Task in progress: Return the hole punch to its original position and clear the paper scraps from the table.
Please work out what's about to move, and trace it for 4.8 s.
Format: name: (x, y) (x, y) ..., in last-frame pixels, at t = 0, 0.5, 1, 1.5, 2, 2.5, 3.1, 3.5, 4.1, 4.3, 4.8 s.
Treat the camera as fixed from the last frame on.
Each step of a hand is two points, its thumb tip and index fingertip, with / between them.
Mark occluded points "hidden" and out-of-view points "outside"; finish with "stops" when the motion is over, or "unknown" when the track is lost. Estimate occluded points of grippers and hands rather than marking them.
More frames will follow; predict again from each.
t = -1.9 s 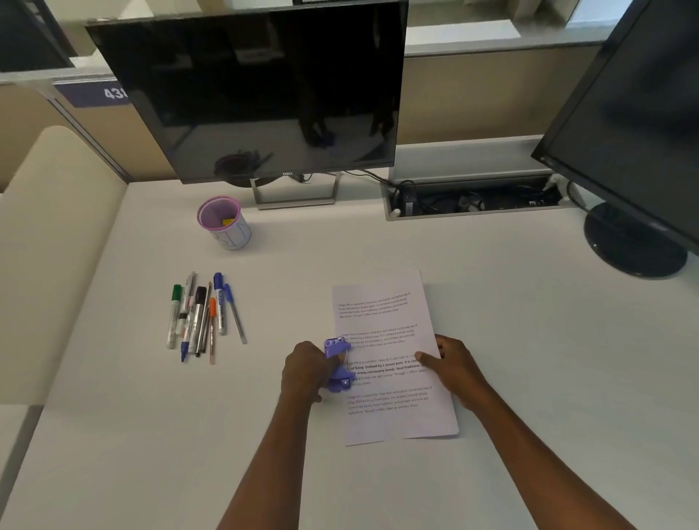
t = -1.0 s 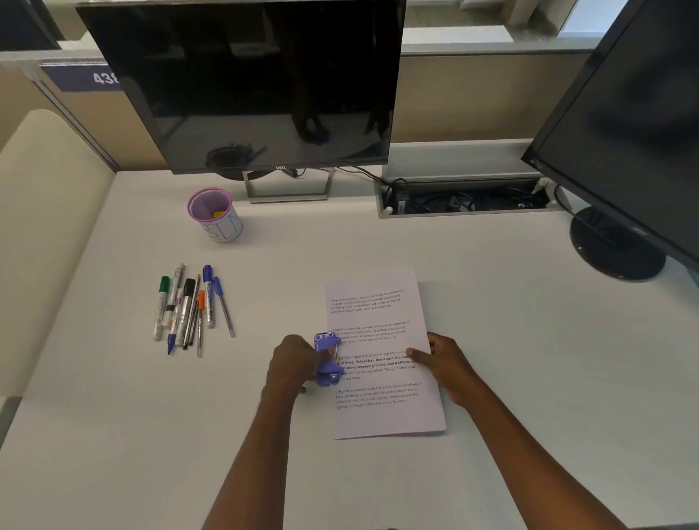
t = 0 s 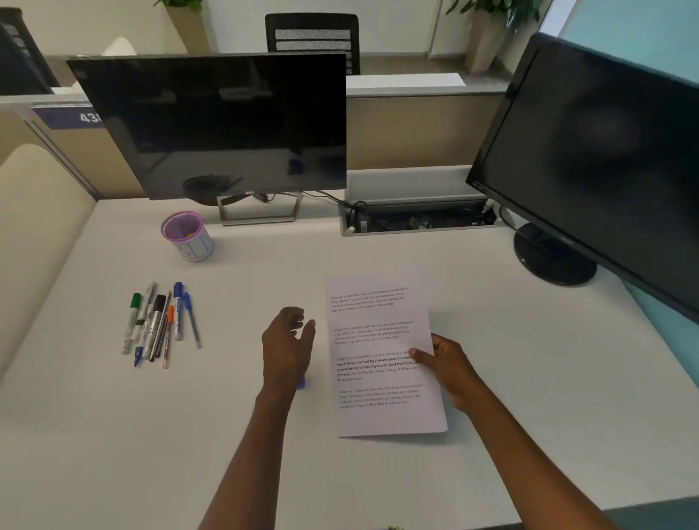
printed white paper: (384, 355) (398, 327) (408, 294) (403, 314) (395, 309) (402, 311) (391, 305) stops
left hand: (309, 324)/(302, 316) (360, 323)/(364, 318) (367, 300)/(374, 292) (367, 315)/(371, 310) (362, 320)/(364, 314) (374, 312)/(373, 304) (365, 308)/(363, 303) (368, 309)/(349, 294) (367, 307)/(355, 293) (354, 311)/(340, 295) (288, 349)/(272, 333)
right hand: (409, 351)/(408, 338) (431, 333)/(429, 321) (435, 308)/(437, 300) (429, 317)/(431, 309) (426, 318)/(427, 308) (426, 306)/(435, 301) (415, 301)/(426, 295) (414, 301)/(435, 284) (423, 298)/(437, 293) (414, 305)/(427, 296) (344, 345)/(353, 322)

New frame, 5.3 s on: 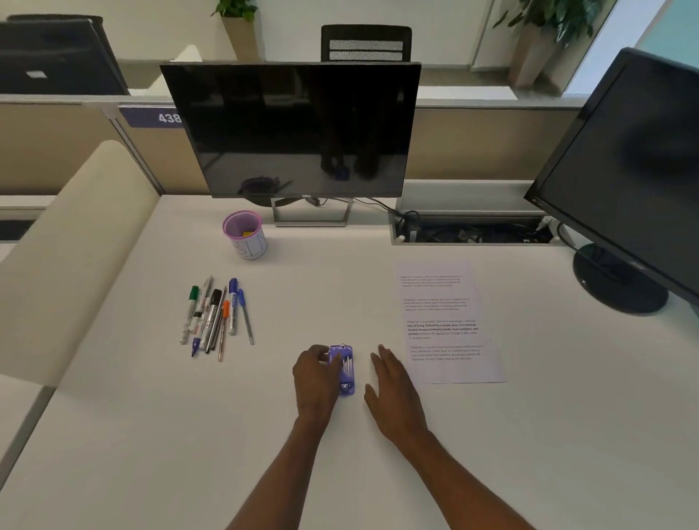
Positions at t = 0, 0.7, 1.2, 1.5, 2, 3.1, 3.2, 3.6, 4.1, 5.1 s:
purple hole punch: (343, 369) (343, 368) (345, 370) (342, 366) (293, 339) (281, 332) stops
tiny paper scrap: hidden hidden hidden hidden (345, 390) (345, 390) (345, 390) (345, 388) (344, 385) (238, 208)
left hand: (337, 358)/(331, 355) (341, 361)/(337, 358) (343, 363)/(339, 359) (337, 356)/(334, 354) (286, 332)/(285, 330) (310, 371)/(305, 345) (316, 380)/(310, 351) (320, 379)/(310, 350) (320, 380)/(310, 351) (326, 383)/(312, 354)
right hand: (367, 382)/(377, 350) (370, 384)/(376, 353) (370, 384)/(376, 353) (369, 383)/(376, 353) (371, 386)/(375, 356) (359, 390)/(367, 367) (353, 390)/(361, 369) (345, 393)/(347, 380) (349, 384)/(349, 386) (238, 204)/(242, 207)

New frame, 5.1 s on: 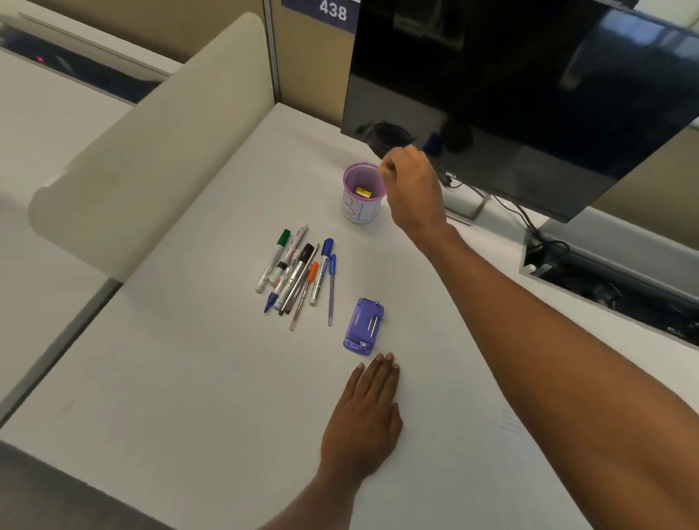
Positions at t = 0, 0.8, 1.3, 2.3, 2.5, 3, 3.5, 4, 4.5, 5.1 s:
tiny paper scrap: (423, 376) (423, 376) (423, 376) (423, 376) (421, 374) (420, 370) (417, 354) hidden hidden hidden
right hand: (385, 163)/(386, 168) (387, 150)/(386, 152) (411, 179)/(411, 177) (432, 383)/(431, 374) (432, 381)/(429, 378) (432, 377)/(429, 379) (425, 362)/(422, 356) (416, 288)/(411, 289) (371, 176)/(371, 172) (412, 186)/(409, 181)

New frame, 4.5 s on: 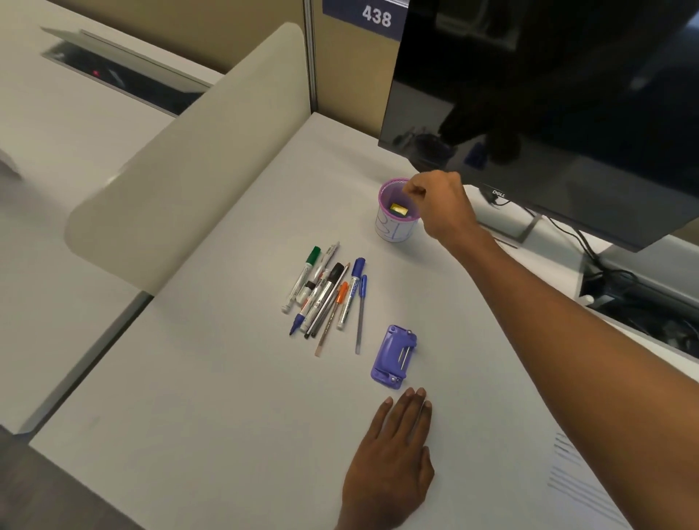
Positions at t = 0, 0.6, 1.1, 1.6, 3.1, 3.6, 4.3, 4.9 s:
tiny paper scrap: hidden hidden hidden (455, 390) (404, 190) hidden hidden hidden
right hand: (409, 194)/(409, 190) (455, 208)/(452, 201) (490, 369)/(489, 360) (456, 399)/(464, 384) (412, 187)/(408, 186) (427, 188)/(422, 188) (466, 388)/(466, 378) (461, 398)/(460, 390)

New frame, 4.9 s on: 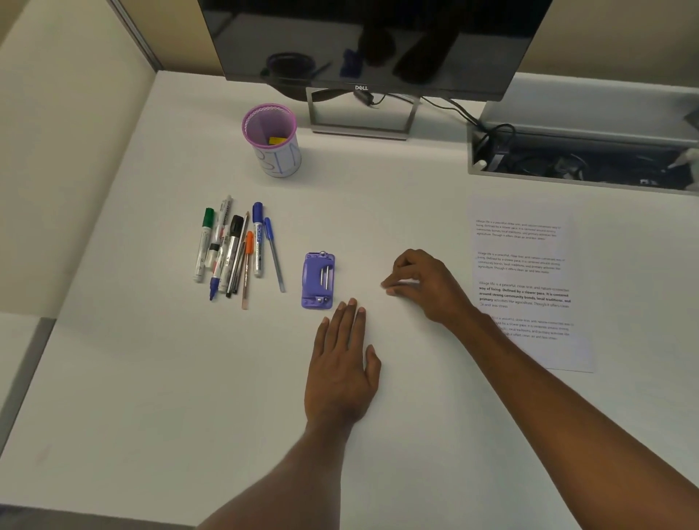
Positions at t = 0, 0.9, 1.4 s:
tiny paper scrap: (383, 287) (349, 184) hidden
right hand: (388, 293)/(384, 285) (359, 182)/(357, 186) (274, 105)/(276, 110)

